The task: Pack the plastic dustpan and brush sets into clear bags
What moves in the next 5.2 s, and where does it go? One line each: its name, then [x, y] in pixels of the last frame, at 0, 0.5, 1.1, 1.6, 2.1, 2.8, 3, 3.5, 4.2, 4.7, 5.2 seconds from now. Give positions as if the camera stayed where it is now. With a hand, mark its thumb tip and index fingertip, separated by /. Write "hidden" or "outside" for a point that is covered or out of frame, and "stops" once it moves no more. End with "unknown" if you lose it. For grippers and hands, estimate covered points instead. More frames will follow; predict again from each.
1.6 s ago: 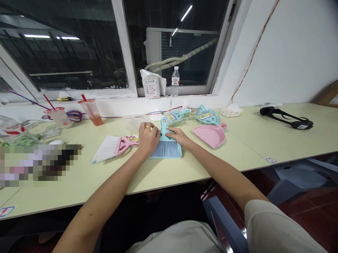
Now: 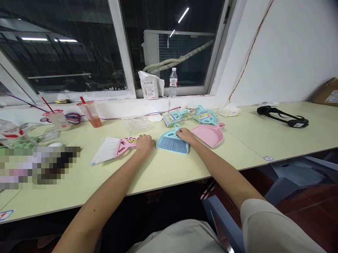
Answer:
light blue dustpan: [174, 142] [172, 143] [169, 139] [169, 140] [172, 138] [168, 140] [168, 140] [168, 139] [168, 139] [169, 137] [181, 125]
light blue hand brush: [173, 139] [171, 140] [168, 136] [169, 137] [171, 135] [167, 136] [167, 136] [168, 135] [168, 135] [169, 134] [181, 122]
yellow printed label card: [132, 141] [145, 141] [163, 142] [165, 143] [165, 139] [167, 141] [167, 141] [168, 139] [167, 139] [169, 137] [180, 126]
clear plastic bag: [137, 124] [137, 124] [137, 124] [137, 124] [137, 124] [137, 124] [137, 124] [137, 124] [137, 125] [136, 123] [155, 135]
left hand: [151, 140]/[150, 142] [158, 133]/[158, 136] [172, 148]/[171, 145] [174, 152]/[176, 146] [166, 144]/[173, 139] [168, 148]/[173, 144] [169, 148]/[175, 144] [137, 130]/[137, 126] [133, 128]/[129, 131] [131, 123]/[133, 124] [154, 140]/[156, 140]
right hand: [177, 133]/[180, 135] [175, 134]/[178, 136] [173, 133]/[174, 134] [173, 133]/[175, 134] [176, 131]/[178, 132] [173, 133]/[174, 134] [173, 133]/[173, 134] [174, 132]/[174, 132] [174, 132]/[174, 132] [175, 129]/[176, 129] [186, 121]/[186, 120]

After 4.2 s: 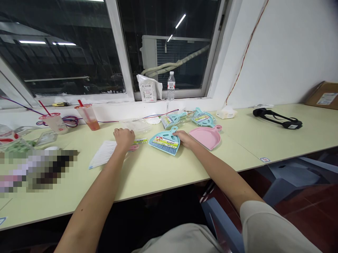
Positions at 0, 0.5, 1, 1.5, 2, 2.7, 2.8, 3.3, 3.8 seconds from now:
light blue dustpan: [166, 141] [167, 140] [179, 128] [162, 133] [146, 128] [145, 132] [146, 133] [149, 134] [154, 136]
light blue hand brush: [166, 138] [167, 136] [179, 124] [164, 132] [149, 126] [147, 130] [149, 132] [152, 133] [157, 135]
yellow printed label card: [165, 142] [167, 140] [178, 128] [161, 133] [144, 128] [141, 132] [143, 133] [145, 134] [150, 136]
clear plastic bag: [135, 128] [134, 126] [153, 138] [156, 145] [157, 143] [174, 130] [175, 129] [171, 130] [166, 136]
left hand: [131, 131]/[127, 134] [129, 126]/[132, 126] [152, 143]/[154, 142] [150, 134]/[151, 133] [138, 131]/[139, 128] [135, 133]/[137, 132] [137, 135]/[138, 133] [138, 137]/[141, 134] [143, 139]/[145, 135]
right hand: [172, 135]/[172, 135] [173, 132]/[174, 132] [184, 124]/[184, 122] [171, 131]/[170, 131] [167, 134]/[171, 136] [182, 125]/[185, 125] [184, 124]/[187, 125] [176, 131]/[179, 128] [173, 129]/[173, 129]

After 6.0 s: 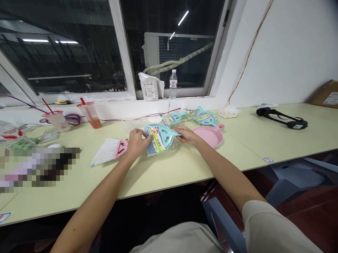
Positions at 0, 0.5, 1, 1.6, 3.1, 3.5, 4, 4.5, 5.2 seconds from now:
light blue dustpan: [160, 139] [159, 139] [161, 138] [162, 136] [165, 150] [167, 151] [167, 151] [167, 152] [169, 154]
light blue hand brush: [163, 137] [162, 137] [164, 136] [165, 134] [167, 153] [168, 154] [168, 153] [169, 154] [171, 157]
yellow printed label card: [156, 139] [155, 140] [157, 139] [158, 136] [163, 146] [165, 148] [165, 147] [166, 147] [165, 151]
clear plastic bag: [162, 141] [160, 141] [162, 141] [161, 139] [165, 150] [166, 152] [167, 152] [168, 152] [168, 155]
left hand: [151, 135]/[148, 137] [145, 136]/[142, 136] [151, 134]/[149, 128] [151, 141]/[150, 128] [150, 140]/[149, 140] [151, 143]/[155, 142] [152, 147]/[161, 146] [159, 149]/[160, 150] [159, 150]/[165, 152]
right hand: [173, 129]/[174, 132] [172, 130]/[173, 133] [174, 129]/[174, 132] [175, 128]/[176, 130] [174, 133]/[177, 131] [173, 142]/[170, 138] [176, 140]/[174, 144] [175, 140]/[174, 143] [165, 146]/[163, 147]

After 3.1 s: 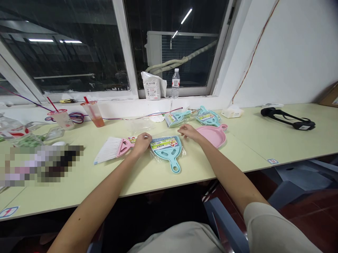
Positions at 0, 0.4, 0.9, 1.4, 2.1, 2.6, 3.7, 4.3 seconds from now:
light blue dustpan: [167, 149] [169, 150] [169, 151] [170, 151] [171, 153] [172, 155] [170, 150] [169, 148]
clear plastic bag: [167, 149] [168, 151] [169, 151] [170, 152] [170, 155] [171, 156] [169, 151] [168, 150]
left hand: [152, 139]/[152, 139] [153, 142]/[157, 141] [154, 146]/[163, 145] [161, 148]/[162, 149] [161, 149]/[167, 151] [160, 149]/[168, 149] [155, 147]/[158, 150] [162, 147]/[166, 147]
right hand: [177, 133]/[180, 130] [175, 142]/[172, 138] [178, 140]/[176, 144] [177, 140]/[176, 142] [167, 145]/[165, 146] [172, 146]/[172, 148] [175, 135]/[177, 133] [190, 152]/[187, 151]

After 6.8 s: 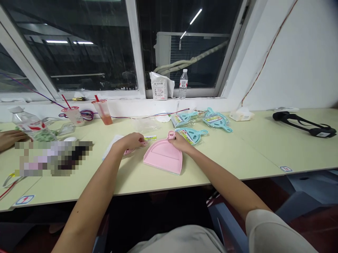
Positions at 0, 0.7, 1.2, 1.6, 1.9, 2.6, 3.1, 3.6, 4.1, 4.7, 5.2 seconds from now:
pink dustpan: [164, 155] [167, 146] [170, 152] [169, 154] [170, 153] [171, 140] [173, 136] stops
pink brush with white bristles: [117, 144] [126, 144] [167, 145] [167, 148] [169, 147] [172, 137] [173, 134] stops
yellow printed label card: [149, 138] [149, 138] [149, 138] [149, 138] [149, 138] [149, 138] [158, 136] [166, 134] [174, 132] [174, 133] [173, 135]
left hand: [146, 145]/[143, 145] [141, 128]/[142, 128] [172, 124]/[168, 125] [172, 126]/[166, 125] [168, 135]/[165, 140] [149, 130]/[148, 132] [156, 139]/[153, 141] [151, 133]/[150, 135] [165, 138]/[169, 138] [166, 142]/[171, 140] [162, 138]/[166, 134]
right hand: [170, 140]/[171, 138] [176, 130]/[177, 128] [174, 125]/[171, 129] [168, 136]/[167, 134] [169, 135]/[170, 135] [177, 130]/[177, 128] stops

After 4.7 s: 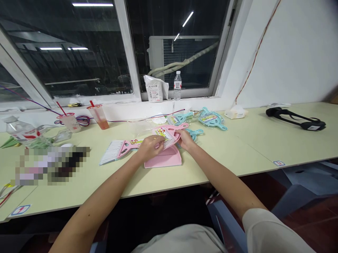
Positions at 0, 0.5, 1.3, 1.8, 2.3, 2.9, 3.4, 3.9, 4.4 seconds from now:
pink dustpan: [170, 137] [169, 136] [140, 127] [131, 126] [131, 128] [142, 130] [141, 130] [145, 133] [144, 132]
pink brush with white bristles: [170, 134] [170, 134] [141, 125] [132, 125] [131, 126] [143, 129] [143, 128] [146, 131] [146, 131]
yellow printed label card: [165, 136] [165, 137] [135, 126] [125, 126] [124, 127] [134, 130] [136, 130] [139, 132] [139, 132]
clear plastic bag: hidden hidden hidden hidden [153, 123] [173, 112] [170, 121] [170, 123] [168, 124]
left hand: [162, 144]/[167, 141] [158, 140]/[162, 136] [130, 127]/[131, 123] [121, 127]/[122, 125] [121, 128]/[122, 124] [129, 131]/[130, 127] [130, 131]/[132, 127] [133, 132]/[137, 129] [134, 133]/[137, 130]
right hand: [175, 131]/[174, 129] [175, 131]/[175, 129] [163, 120]/[163, 122] unknown

